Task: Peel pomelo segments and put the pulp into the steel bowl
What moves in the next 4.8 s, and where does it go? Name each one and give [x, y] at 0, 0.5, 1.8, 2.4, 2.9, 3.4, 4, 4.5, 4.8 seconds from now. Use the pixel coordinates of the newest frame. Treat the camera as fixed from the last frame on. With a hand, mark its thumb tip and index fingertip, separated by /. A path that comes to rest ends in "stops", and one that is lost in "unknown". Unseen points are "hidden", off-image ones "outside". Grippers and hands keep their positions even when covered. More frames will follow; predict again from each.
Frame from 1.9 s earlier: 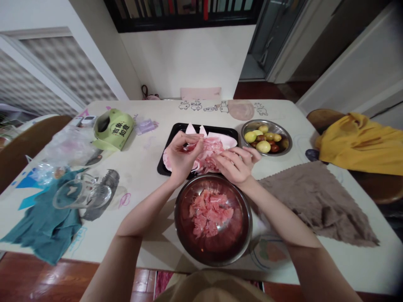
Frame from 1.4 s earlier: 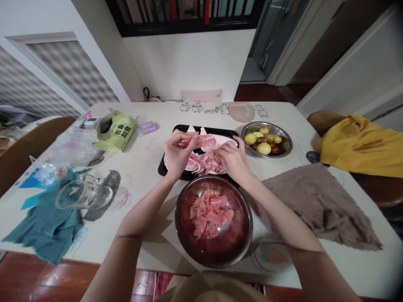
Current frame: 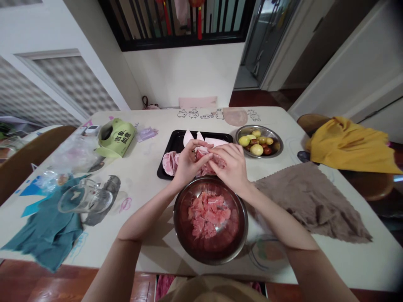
pink pomelo segment: [203, 154] [206, 163] [206, 178] [211, 188] [215, 194] [222, 191] [216, 176] [215, 186] [218, 194]
left hand: [214, 155]/[207, 145] [211, 169]/[208, 154] [208, 178]/[209, 161] [211, 185]/[218, 171] [212, 189]/[224, 178] [219, 197]/[223, 181] [211, 178]/[214, 169] [213, 184]/[215, 175] [216, 191]/[215, 182]
right hand: [209, 157]/[207, 152] [215, 164]/[212, 165] [213, 175]/[210, 178] [220, 183]/[218, 185] [222, 187]/[221, 190] [225, 183]/[226, 188] [218, 176]/[216, 176] [216, 178]/[217, 178] [220, 186]/[218, 185]

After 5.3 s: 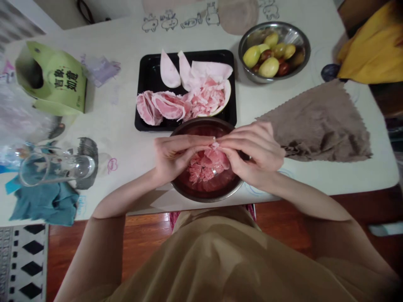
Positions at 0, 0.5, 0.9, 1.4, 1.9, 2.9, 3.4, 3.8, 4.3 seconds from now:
pink pomelo segment: [215, 153] [216, 148] [225, 147] [232, 137] [233, 136] [232, 137] [231, 137] [231, 137] [228, 140]
left hand: [204, 145]/[216, 141] [204, 145]/[210, 144] [201, 142]/[204, 136] [202, 169]/[215, 173] [204, 176]/[215, 180] [199, 180]/[210, 185] [201, 163]/[215, 167] [195, 91]/[190, 93] [198, 98]/[196, 99]
right hand: [224, 142]/[217, 149] [208, 149]/[213, 138] [222, 143]/[223, 141] [228, 137]/[229, 134] [231, 136]/[232, 132] [228, 137]/[229, 133] [227, 137]/[227, 133] [226, 137]/[228, 133] [221, 141]/[223, 137]

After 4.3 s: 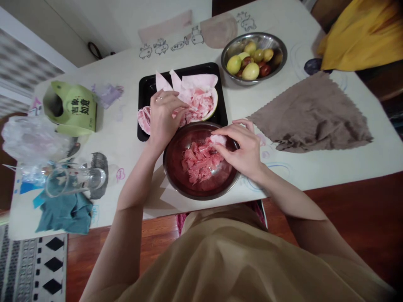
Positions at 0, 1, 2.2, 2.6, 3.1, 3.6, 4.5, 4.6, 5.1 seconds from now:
pink pomelo segment: [217, 140] [201, 146] [206, 150] [202, 145] [179, 134] [168, 123] [177, 128] [180, 128] [178, 131]
left hand: [188, 107]/[188, 109] [205, 152]/[209, 134] [197, 151]/[209, 138] [194, 152]/[203, 138] [177, 149]/[178, 131] [169, 142]/[167, 126] [178, 137]/[172, 117] [185, 141]/[176, 115] [178, 140]/[177, 122]
right hand: [211, 141]/[212, 138] [207, 151]/[205, 140] [209, 154]/[206, 148] [208, 154]/[196, 148] [188, 144]/[177, 136] [179, 133]/[170, 134] [186, 125]/[182, 131] [189, 124]/[185, 129] [190, 133]/[173, 122]

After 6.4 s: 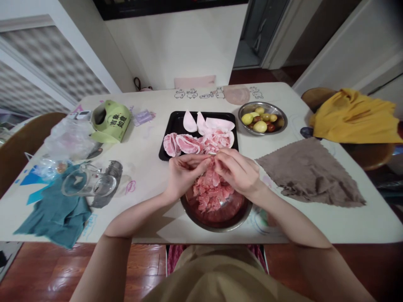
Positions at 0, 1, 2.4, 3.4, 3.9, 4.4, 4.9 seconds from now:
pink pomelo segment: [213, 164] [215, 170] [204, 153] [208, 154] [211, 157] stops
left hand: [212, 162]/[210, 157] [217, 176]/[225, 157] [203, 154]/[210, 141] [201, 156]/[209, 140] [202, 161]/[208, 142] [208, 166]/[209, 139] [213, 165]/[219, 149]
right hand: [218, 161]/[212, 158] [223, 179]/[215, 176] [226, 136]/[215, 133] [209, 154]/[210, 153] [215, 155]/[209, 155] [219, 154]/[212, 155] [220, 165]/[212, 159]

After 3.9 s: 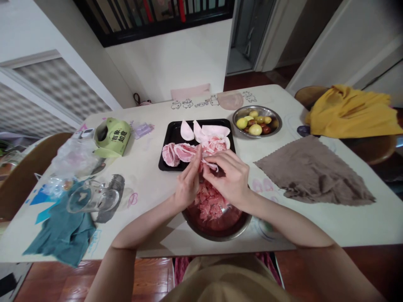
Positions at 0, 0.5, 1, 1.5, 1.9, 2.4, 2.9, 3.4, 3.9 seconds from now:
pink pomelo segment: [205, 165] [205, 166] [204, 166] [202, 169] [203, 173] [203, 172] [203, 174] [205, 176] [205, 176]
left hand: [198, 169]/[201, 152] [204, 175]/[202, 148] [207, 174]/[212, 157] [207, 176]/[206, 163] [206, 176]/[207, 169] [207, 176]/[206, 167] [207, 179]/[203, 171] [206, 182]/[206, 181] [208, 182]/[206, 177]
right hand: [210, 163]/[203, 164] [213, 162]/[206, 164] [214, 172]/[204, 168] [211, 175]/[202, 169] [213, 174]/[207, 176] [210, 175]/[209, 171] [210, 177]/[206, 173] [212, 175]/[208, 178] [213, 175]/[206, 175]

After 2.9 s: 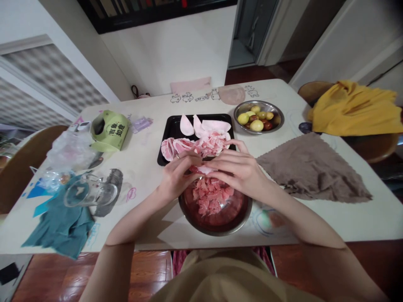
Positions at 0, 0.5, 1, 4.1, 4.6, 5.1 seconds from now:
pink pomelo segment: [203, 169] [205, 172] [205, 172] [208, 170] [212, 172] [211, 179]
left hand: [207, 174]/[203, 167] [206, 178]/[205, 177] [207, 178]/[206, 173] [196, 188]/[209, 187] [205, 188]/[208, 186] unknown
right hand: [209, 173]/[206, 168] [212, 171]/[208, 174] [213, 171]/[206, 171] [216, 179]/[211, 173] [218, 172]/[211, 172] [219, 180]/[212, 177]

